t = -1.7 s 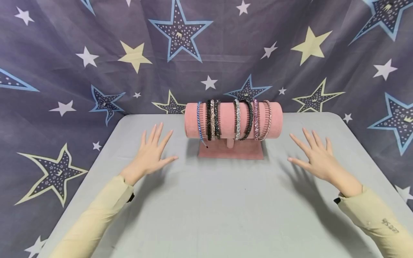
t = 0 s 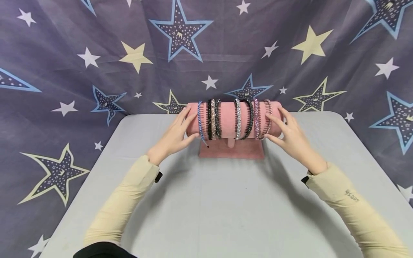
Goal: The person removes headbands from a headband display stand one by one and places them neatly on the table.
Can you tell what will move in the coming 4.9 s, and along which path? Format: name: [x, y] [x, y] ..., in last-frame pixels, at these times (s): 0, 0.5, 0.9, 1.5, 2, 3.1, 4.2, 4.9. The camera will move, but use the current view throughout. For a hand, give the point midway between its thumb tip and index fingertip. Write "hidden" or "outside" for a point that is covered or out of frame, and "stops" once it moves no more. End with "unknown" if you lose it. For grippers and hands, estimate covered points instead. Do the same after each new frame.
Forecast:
thin pale pink toothed headband: [270, 119] [270, 118] [274, 118] [283, 117] [287, 116] [305, 106] [291, 126] [288, 132]
right hand: [262, 126] [262, 125] [268, 125] [278, 123] [285, 121] [309, 112] [298, 130] [295, 136]

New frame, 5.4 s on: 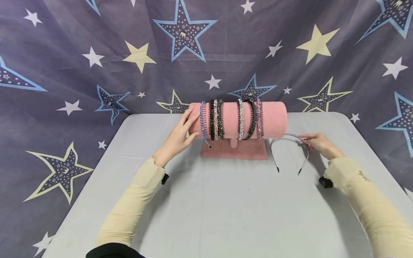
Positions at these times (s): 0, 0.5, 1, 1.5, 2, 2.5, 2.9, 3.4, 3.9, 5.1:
purple rhinestone headband: [260, 119] [260, 119] [260, 119] [260, 119] [260, 119] [260, 119] [260, 119] [260, 119] [260, 118] [269, 118]
right hand: [297, 139] [296, 140] [297, 139] [295, 130] [295, 126] [287, 126] [274, 130] [259, 132] [254, 130] [261, 127]

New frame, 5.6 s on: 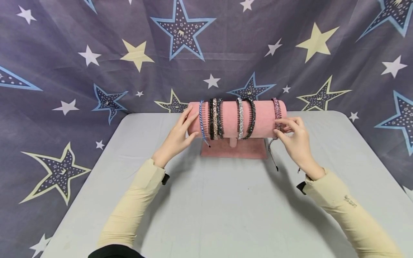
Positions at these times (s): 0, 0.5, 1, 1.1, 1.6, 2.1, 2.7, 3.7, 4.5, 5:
purple rhinestone headband: [278, 116] [283, 115] [286, 116] [288, 116] [295, 114] [305, 112] [311, 111] [320, 119] [328, 126] [331, 130]
right hand: [271, 126] [275, 126] [279, 125] [281, 124] [288, 121] [300, 120] [315, 120] [330, 124] [339, 128] [340, 131]

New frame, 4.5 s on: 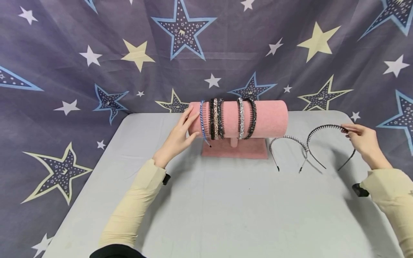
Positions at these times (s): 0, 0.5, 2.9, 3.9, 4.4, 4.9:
purple rhinestone headband: [330, 126] [333, 130] [331, 141] stops

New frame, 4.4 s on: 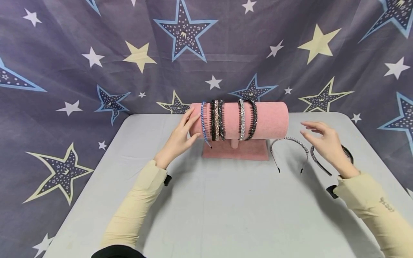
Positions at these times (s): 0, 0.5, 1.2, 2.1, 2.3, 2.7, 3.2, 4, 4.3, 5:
black beaded toothed headband: [255, 119] [255, 119] [255, 119] [255, 119] [254, 119] [251, 119] [256, 119] [271, 118] [277, 118] [287, 118]
right hand: [298, 127] [286, 129] [261, 129] [248, 126] [247, 124] [245, 124] [250, 124] [265, 125] [270, 125] [281, 125]

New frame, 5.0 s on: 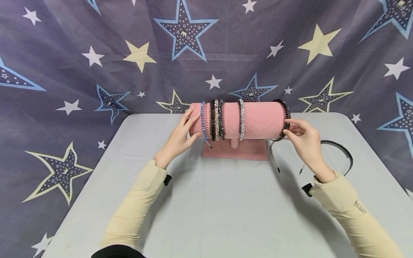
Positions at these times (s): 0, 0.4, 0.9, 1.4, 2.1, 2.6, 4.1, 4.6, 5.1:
black beaded toothed headband: [287, 118] [289, 118] [293, 117] [298, 116] [311, 112] [320, 113] [327, 140] [336, 151] [343, 162]
right hand: [281, 125] [282, 125] [285, 125] [292, 120] [308, 114] [321, 117] [336, 145] [345, 157] [352, 168]

